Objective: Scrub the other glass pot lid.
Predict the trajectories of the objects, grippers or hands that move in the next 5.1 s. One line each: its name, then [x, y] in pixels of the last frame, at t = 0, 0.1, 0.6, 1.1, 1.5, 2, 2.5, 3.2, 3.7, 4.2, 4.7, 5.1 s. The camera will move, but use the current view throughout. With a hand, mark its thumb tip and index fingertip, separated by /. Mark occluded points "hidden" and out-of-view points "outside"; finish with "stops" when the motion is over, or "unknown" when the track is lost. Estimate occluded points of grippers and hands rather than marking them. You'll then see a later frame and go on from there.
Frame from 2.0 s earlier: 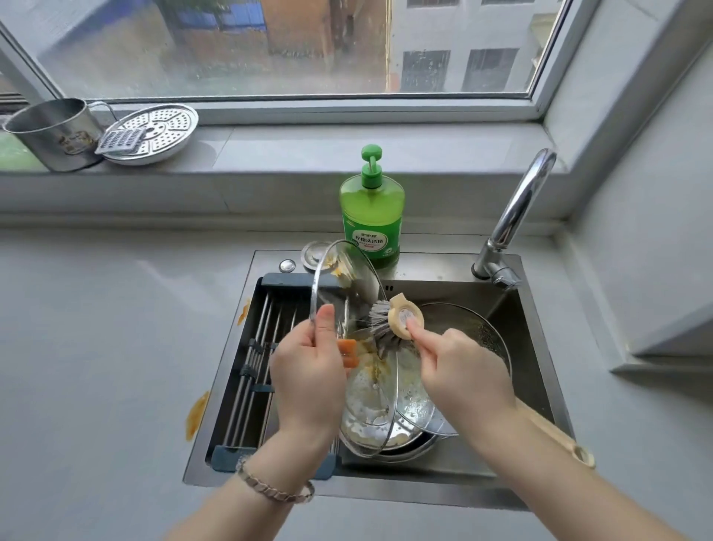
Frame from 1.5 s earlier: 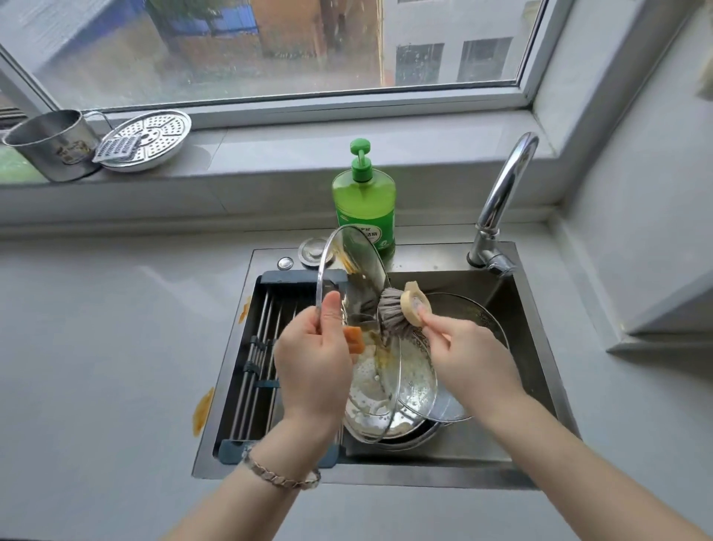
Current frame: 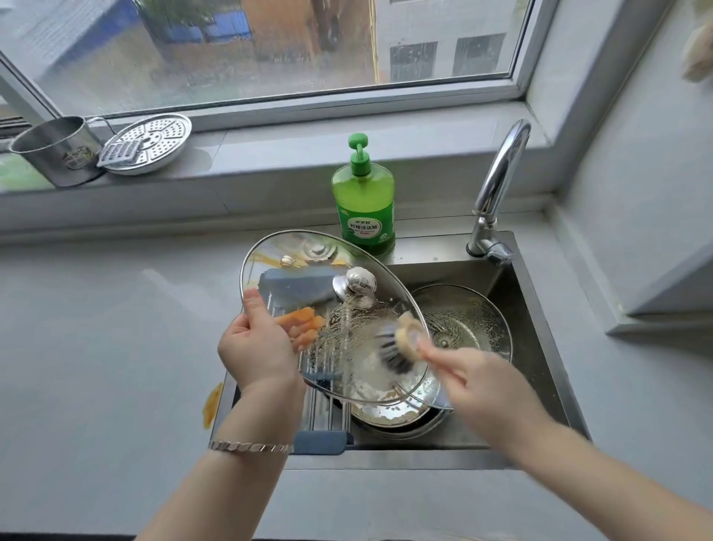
glass pot lid with steel knob: [334, 316] [333, 317] [354, 332] [367, 361] [385, 381] [376, 362] [368, 353] [371, 328] [405, 338] [388, 355] [391, 379] [390, 372]
beige dish brush with gray bristles: [408, 338] [414, 343] [399, 331] [355, 335] [404, 285] [389, 276] [388, 299] [456, 305] [450, 286] [433, 287] [398, 297] [364, 319]
left hand: [248, 287]/[275, 306] [246, 287]/[267, 306] [279, 290]/[299, 307] [302, 292]/[326, 337] [335, 306]/[347, 342] [336, 305]/[341, 334] [334, 303]/[335, 329] [320, 292]/[333, 323] [353, 310]/[363, 317] [344, 392]/[374, 305] [355, 424]/[395, 348] [351, 414]/[387, 349]
right hand: [428, 359]/[403, 338] [434, 358]/[409, 335] [417, 350]/[392, 327] [379, 359]/[347, 333] [417, 302]/[397, 290] [414, 297]/[390, 277] [404, 329]/[388, 309] [421, 299]/[433, 322] [418, 320]/[429, 312] [433, 304]/[426, 263] [407, 309]/[386, 295] [391, 338]/[362, 314]

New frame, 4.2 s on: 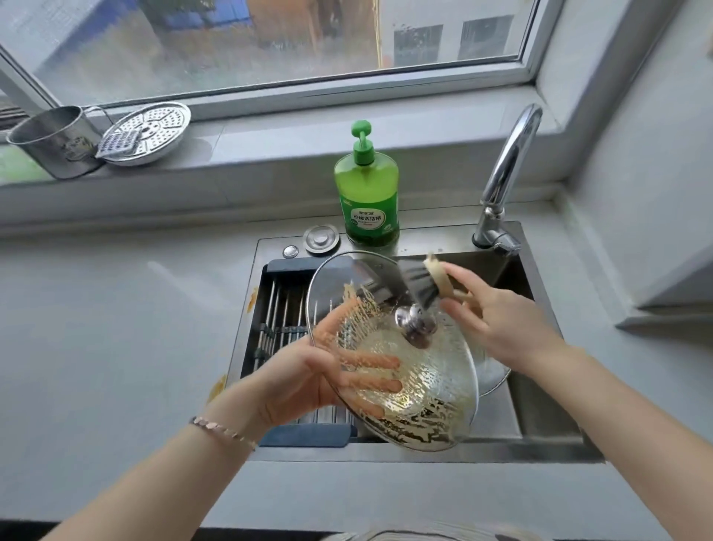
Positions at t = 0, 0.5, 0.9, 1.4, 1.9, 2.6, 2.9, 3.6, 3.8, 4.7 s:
glass pot lid with steel knob: [392, 350] [395, 375] [394, 367] [374, 348] [376, 334] [380, 340] [381, 357] [378, 337] [410, 342] [397, 371]
beige dish brush with gray bristles: [438, 280] [402, 291] [368, 314] [412, 257] [447, 259] [443, 272] [462, 282] [479, 301] [499, 299] [412, 339]
left hand: [347, 388]/[377, 299] [358, 421]/[400, 343] [355, 410]/[391, 344] [341, 320]/[360, 307] [322, 300]/[349, 293] [344, 313]/[359, 306] [328, 315]/[353, 311] [409, 387]/[414, 360] [367, 353]/[355, 296] [348, 425]/[351, 321]
right hand: [438, 298]/[431, 255] [411, 303]/[389, 289] [395, 333]/[365, 309] [422, 275]/[404, 252] [450, 272]/[440, 250] [443, 288]/[432, 265] [465, 296]/[454, 280] [450, 335]/[448, 322] [476, 347]/[472, 322] [436, 356]/[406, 336]

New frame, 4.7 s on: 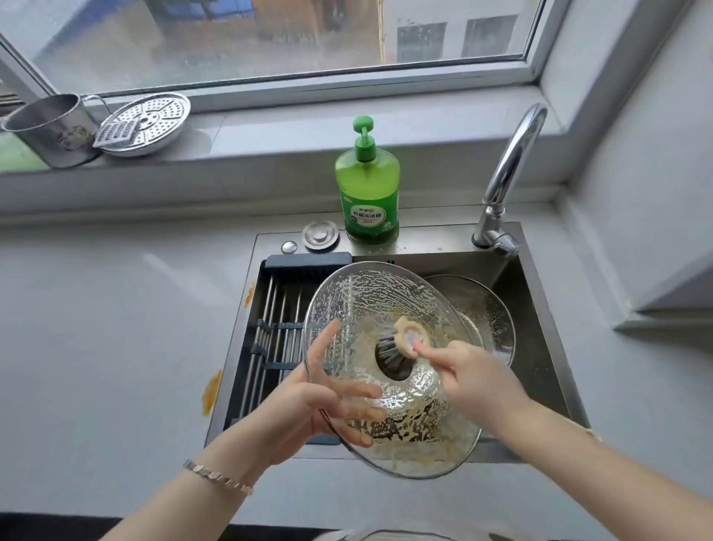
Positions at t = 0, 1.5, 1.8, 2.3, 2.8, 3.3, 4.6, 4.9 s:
glass pot lid with steel knob: [394, 369] [416, 368] [412, 361] [384, 330] [368, 329] [365, 334] [343, 317] [370, 334]
beige dish brush with gray bristles: [410, 338] [373, 304] [364, 328] [400, 331] [420, 341] [407, 390] [416, 335] [448, 322]
left hand: [344, 422]/[349, 318] [374, 418]/[389, 323] [366, 416]/[388, 343] [354, 400]/[345, 290] [330, 393]/[323, 295] [326, 390]/[320, 302] [360, 402]/[330, 320] [356, 431]/[348, 327]
right hand: [433, 355]/[404, 335] [395, 335]/[369, 310] [391, 366]/[359, 341] [421, 348]/[396, 334] [443, 357]/[417, 342] [430, 411]/[401, 400] [436, 350]/[407, 319] [462, 326]/[433, 312]

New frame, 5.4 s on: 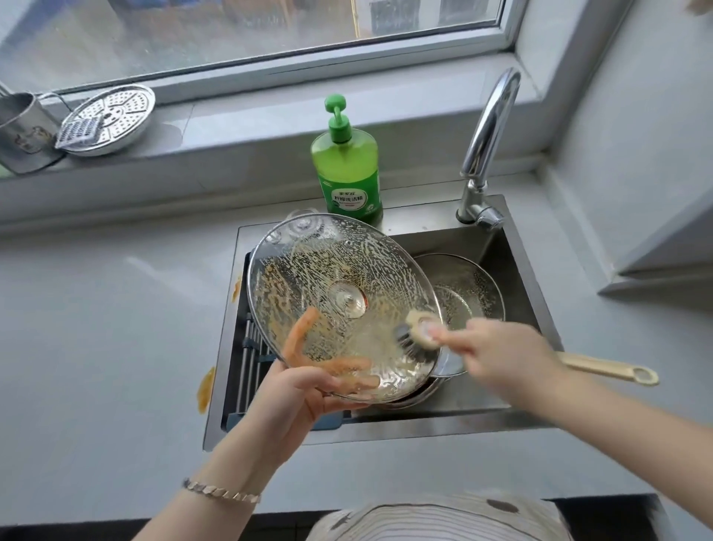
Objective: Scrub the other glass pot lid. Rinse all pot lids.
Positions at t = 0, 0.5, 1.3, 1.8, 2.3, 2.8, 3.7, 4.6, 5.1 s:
glass pot lid with steel knob: [345, 307] [383, 324] [378, 323] [370, 291] [376, 281] [366, 295] [367, 316] [371, 293] [372, 288]
beige dish brush with gray bristles: [424, 330] [421, 316] [451, 280] [480, 211] [492, 207] [487, 225] [449, 252] [491, 247] [477, 241]
left hand: [340, 397]/[327, 305] [356, 406]/[361, 318] [336, 324]/[351, 307] [340, 286]/[349, 271] [346, 278]/[357, 259] [334, 292]/[343, 273] [335, 315]/[349, 297] [339, 295]/[355, 277] [340, 289]/[355, 271]
right hand: [447, 334]/[413, 319] [445, 327]/[416, 313] [462, 304]/[457, 270] [474, 213]/[477, 212] [491, 231]/[483, 228] [469, 235]/[469, 223] [432, 257]/[438, 255] [489, 225]/[493, 242] [479, 222]/[486, 230]

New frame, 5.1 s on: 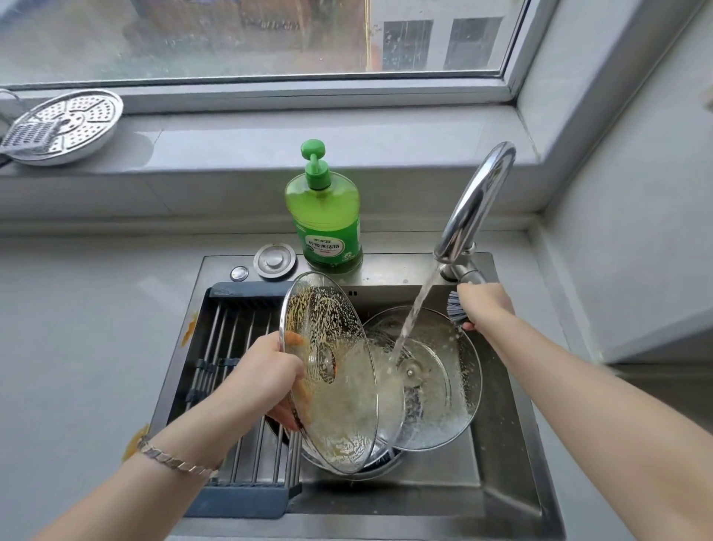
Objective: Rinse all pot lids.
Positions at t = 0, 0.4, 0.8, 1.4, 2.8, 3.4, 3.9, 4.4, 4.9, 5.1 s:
glass pot lid with steel knob: [329, 371] [327, 374] [330, 378] [358, 383] [406, 382] [367, 331] [380, 389] [443, 399] [393, 411] [396, 386]
beige dish brush with gray bristles: [458, 308] [463, 312] [427, 318] [418, 363] [379, 300] [379, 387] [498, 439] [513, 344] [405, 414] [405, 412]
left hand: [292, 370]/[312, 350] [288, 375]/[309, 355] [291, 378]/[309, 361] [319, 410]/[318, 331] [363, 403]/[381, 323] [325, 387]/[325, 294] [312, 421]/[316, 348] [406, 379]/[400, 377] [387, 379]/[384, 371] [363, 394]/[374, 365]
right hand: [462, 288]/[469, 297] [466, 291]/[472, 304] [408, 307]/[419, 324] [419, 380]/[417, 343] [386, 322]/[381, 281] [394, 414]/[378, 370] [463, 379]/[467, 383] [474, 373]/[481, 374] [425, 443]/[421, 436] [419, 433]/[412, 420]

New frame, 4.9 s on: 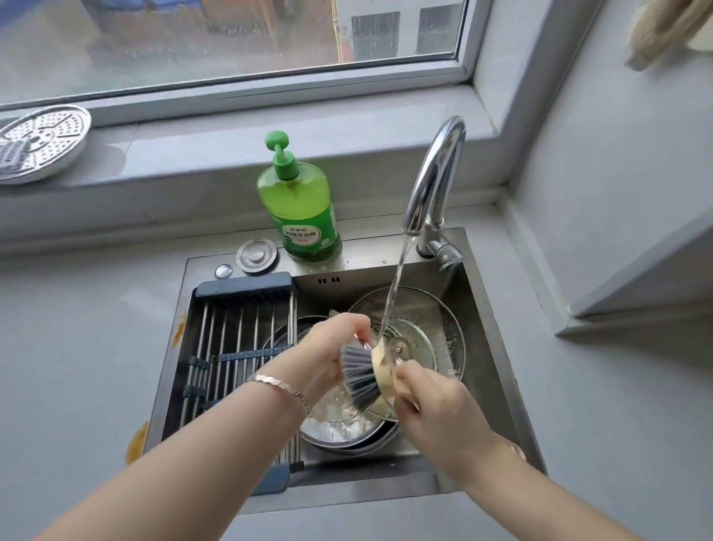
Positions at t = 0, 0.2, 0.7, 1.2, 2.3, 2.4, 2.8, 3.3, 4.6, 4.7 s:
glass pot lid with steel knob: [373, 374] [376, 352] [360, 332] [377, 358] [363, 322] [365, 328] [347, 301] [335, 301] [394, 323] [378, 334]
beige dish brush with gray bristles: [383, 374] [382, 370] [377, 328] [373, 284] [362, 305] [383, 282] [392, 312] [383, 361] [501, 286] [479, 308]
left hand: [366, 346]/[362, 338] [343, 361]/[355, 338] [329, 364]/[351, 296] [335, 364]/[374, 313] [320, 349]/[355, 285] [321, 352]/[354, 285] [301, 328]/[322, 260] [284, 327]/[297, 259] [300, 295]/[314, 317] [288, 290]/[300, 310]
right hand: [404, 398]/[399, 391] [395, 387]/[389, 377] [401, 348]/[365, 320] [392, 292]/[364, 270] [384, 322]/[352, 293] [398, 293]/[373, 276] [408, 323]/[384, 295] [400, 387]/[376, 354] [467, 289]/[471, 312] [454, 312]/[453, 334]

